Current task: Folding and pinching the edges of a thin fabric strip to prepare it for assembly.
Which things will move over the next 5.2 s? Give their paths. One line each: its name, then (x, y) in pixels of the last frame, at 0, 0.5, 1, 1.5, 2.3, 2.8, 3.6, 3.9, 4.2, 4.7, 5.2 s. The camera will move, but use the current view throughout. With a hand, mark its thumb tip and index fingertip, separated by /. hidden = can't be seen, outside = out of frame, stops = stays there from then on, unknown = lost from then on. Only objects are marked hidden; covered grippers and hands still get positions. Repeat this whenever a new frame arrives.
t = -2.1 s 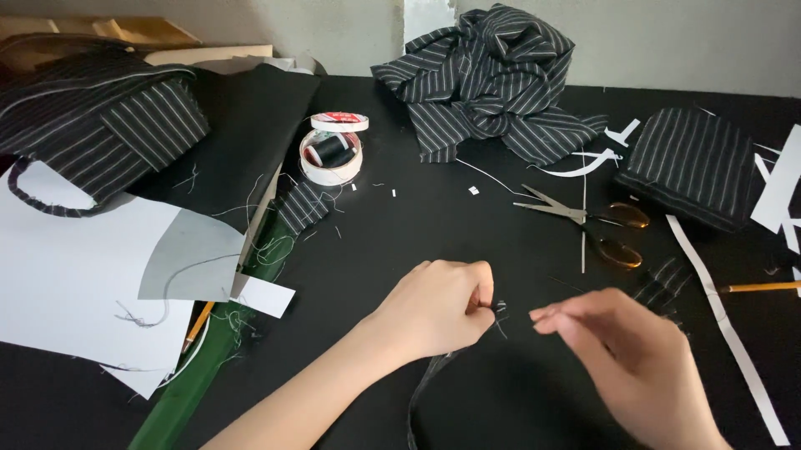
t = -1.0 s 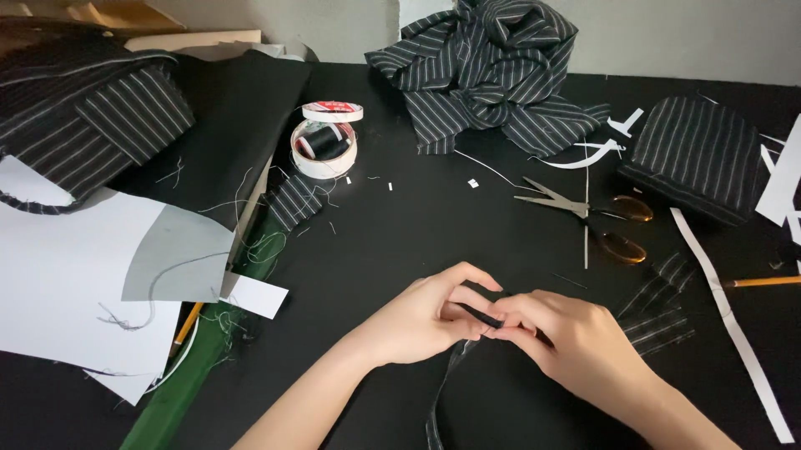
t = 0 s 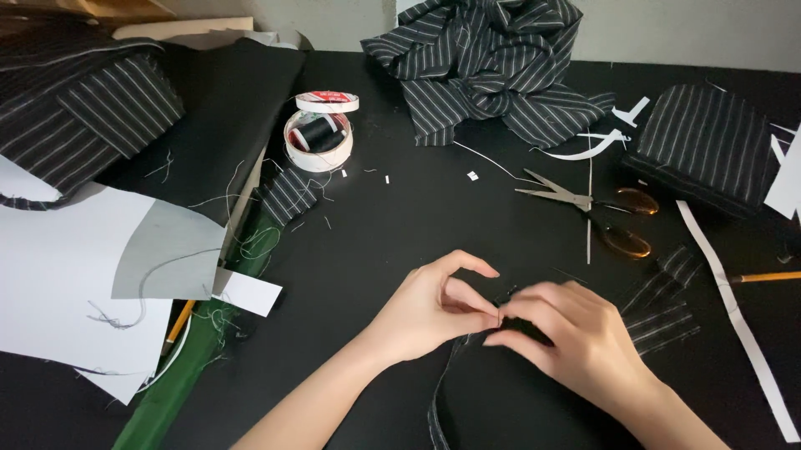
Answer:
thin dark pinstriped fabric strip: (449, 361) (447, 363) (442, 370) (445, 365) (435, 389) (437, 379) (444, 366) (441, 366) (436, 369) (444, 368) (443, 367)
sewing needle with black thread: (499, 318) (495, 304) (501, 296) (505, 295) (520, 283) (533, 285) (534, 286) (534, 285) (529, 289) (547, 264) (557, 259)
left hand: (494, 323)/(499, 283) (492, 321)/(495, 279) (491, 311)/(508, 279) (480, 299)/(502, 270) (506, 315)/(498, 317) (498, 320)/(492, 325) (511, 333)/(506, 316) (504, 329)/(493, 320) (502, 327)/(489, 321) (499, 320)/(486, 320) (482, 304)/(456, 307)
right hand: (489, 337)/(503, 311) (506, 330)/(492, 306) (504, 307)/(500, 307) (509, 304)/(511, 308) (526, 289)/(523, 290) (536, 294)/(542, 302) (536, 296)/(542, 304) (534, 296)/(540, 303) (531, 301)/(535, 304) (554, 272)/(559, 284) (568, 265)/(570, 278)

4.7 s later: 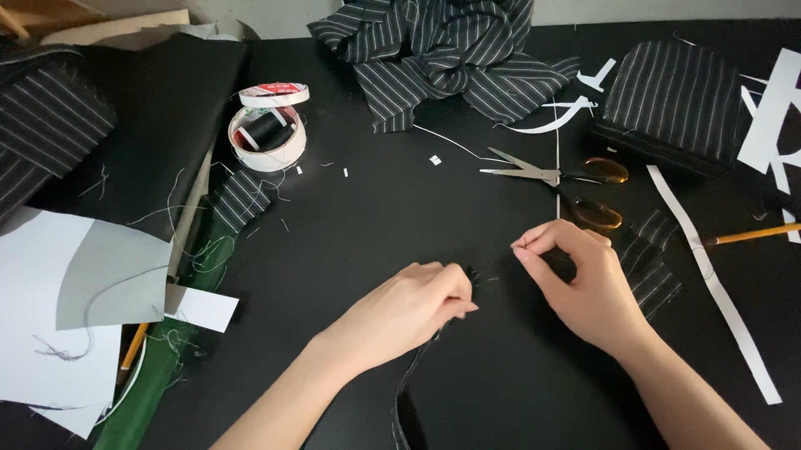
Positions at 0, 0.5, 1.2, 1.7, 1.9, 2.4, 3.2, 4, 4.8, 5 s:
thin dark pinstriped fabric strip: (412, 365) (411, 364) (402, 371) (383, 373) (393, 369) (382, 372) (387, 395) (403, 398) (409, 375) (407, 381)
sewing needle with black thread: (512, 246) (524, 239) (526, 241) (526, 241) (525, 241) (528, 241) (620, 192) (497, 158) (562, 244) (520, 293)
left hand: (466, 310)/(453, 310) (448, 294)/(421, 301) (448, 314)/(428, 302) (449, 314)/(421, 311) (450, 315)/(420, 312) (445, 316)/(440, 298) (451, 318)/(437, 295) (468, 315)/(487, 318) (481, 326)/(437, 266) (480, 321)/(469, 258)
right hand: (520, 253)/(525, 266) (535, 244)/(538, 257) (536, 246)/(537, 256) (536, 248)/(540, 257) (534, 248)/(542, 263) (538, 249)/(542, 260) (626, 203)/(628, 206) (511, 168)/(518, 180) (617, 254)/(614, 278) (579, 292)/(551, 297)

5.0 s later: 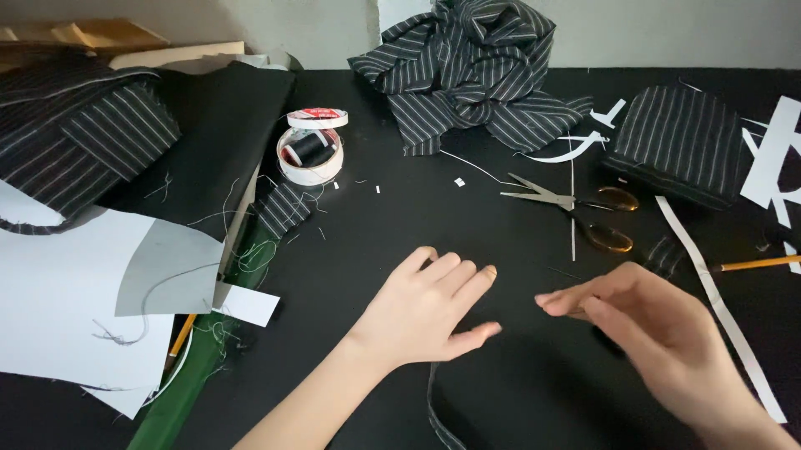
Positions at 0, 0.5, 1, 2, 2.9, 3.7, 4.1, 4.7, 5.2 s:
thin dark pinstriped fabric strip: (432, 379) (436, 368) (467, 362) (491, 353) (489, 356) (478, 360) (492, 362) (497, 362) (510, 360)
sewing needle with black thread: (538, 301) (561, 295) (547, 322) (498, 298) (475, 279) (475, 275) (484, 275) stops
left hand: (500, 327)/(492, 270) (453, 264)/(452, 277) (504, 256)/(495, 280) (481, 259)/(476, 279) (465, 274)/(479, 280) (466, 270)/(475, 270) (476, 275)/(479, 273) (471, 258)/(476, 266) (479, 268)/(482, 275)
right hand: (592, 302)/(566, 306) (594, 283)/(580, 297) (563, 302)/(557, 317) (502, 304)/(499, 313) (479, 291)/(483, 283) (484, 276)/(484, 280) (491, 272)/(490, 277) stops

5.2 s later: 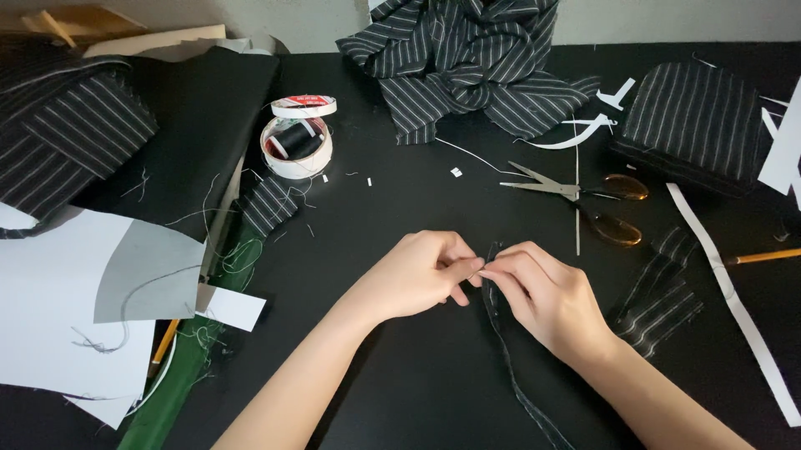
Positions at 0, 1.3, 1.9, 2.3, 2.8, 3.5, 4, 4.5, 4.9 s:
thin dark pinstriped fabric strip: (508, 363) (508, 363) (506, 367) (502, 363) (492, 367) (454, 379) (455, 381) (480, 380) (493, 387)
sewing needle with black thread: (481, 271) (524, 235) (552, 230) (552, 230) (526, 255) (541, 315) (545, 314) (562, 295) (567, 277)
left hand: (475, 265)/(478, 271) (465, 271)/(459, 274) (447, 263)/(449, 268) (423, 251)/(438, 264) (450, 279)/(441, 271) (444, 311)/(438, 305) (444, 309)/(445, 301) (474, 341)/(475, 296) (485, 337)/(476, 287)
right hand: (489, 266)/(490, 270) (527, 234)/(528, 243) (556, 233)/(557, 246) (558, 234)/(559, 245) (533, 260)/(532, 271) (551, 324)/(561, 335) (551, 327)/(559, 330) (567, 308)/(579, 318) (572, 289)/(578, 299)

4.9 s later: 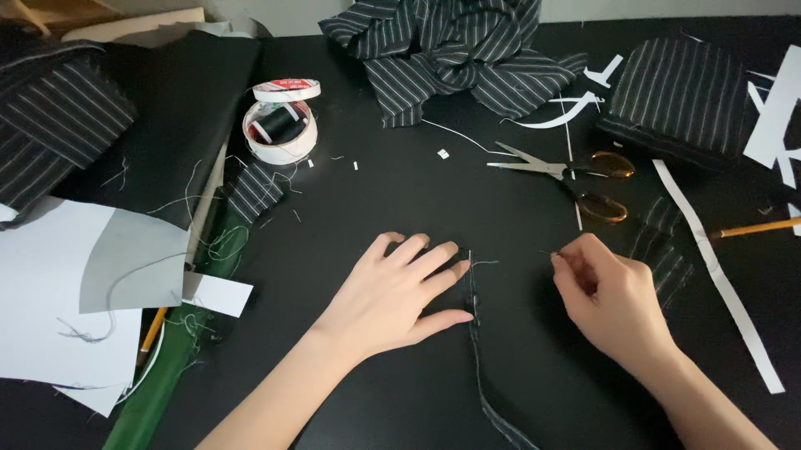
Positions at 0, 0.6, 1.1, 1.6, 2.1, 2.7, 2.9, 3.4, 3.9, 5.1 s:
thin dark pinstriped fabric strip: (478, 363) (506, 376) (515, 370) (534, 368) (502, 359) (492, 362) (491, 362) (489, 363) (485, 361) (504, 371)
scissors with amber handles: (557, 170) (557, 170) (557, 170) (557, 170) (558, 171) (571, 276) (568, 274) (564, 272) (569, 271) (620, 146)
sewing needle with black thread: (552, 255) (595, 234) (663, 193) (615, 223) (558, 259) hidden hidden hidden hidden (545, 263)
left hand: (470, 315)/(461, 266) (501, 334)/(469, 281) (502, 328)/(476, 272) (489, 266)/(470, 278) (468, 247)/(471, 257) (459, 238)/(469, 248) (461, 234)/(470, 249) (462, 235)/(472, 247) (461, 234)/(469, 244) (299, 248)/(296, 239)
right hand: (556, 266)/(563, 275) (598, 243)/(603, 255) (672, 198)/(678, 208) (522, 284)/(498, 257) (590, 210)/(601, 176) (636, 317)/(615, 292) (623, 313)/(622, 283) (625, 301)/(617, 276) (633, 303)/(627, 289) (558, 267)/(560, 272)

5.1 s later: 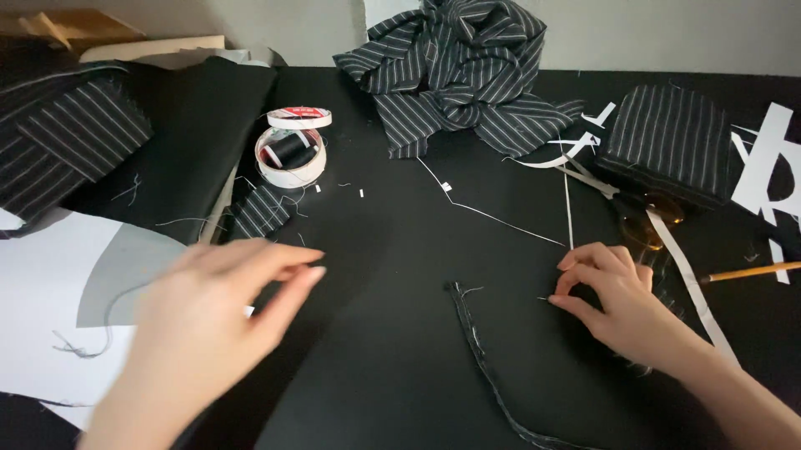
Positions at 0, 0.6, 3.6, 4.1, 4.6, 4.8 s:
sewing needle with black thread: (546, 299) (561, 308) (719, 398) hidden (719, 326) hidden
left hand: (312, 273)/(310, 265) (493, 290)/(503, 285) unknown
right hand: (556, 302)/(558, 307) (559, 306)/(564, 312) (621, 354)/(644, 368) (673, 367)/(673, 375) (674, 310)/(676, 331) (640, 261)/(631, 294)

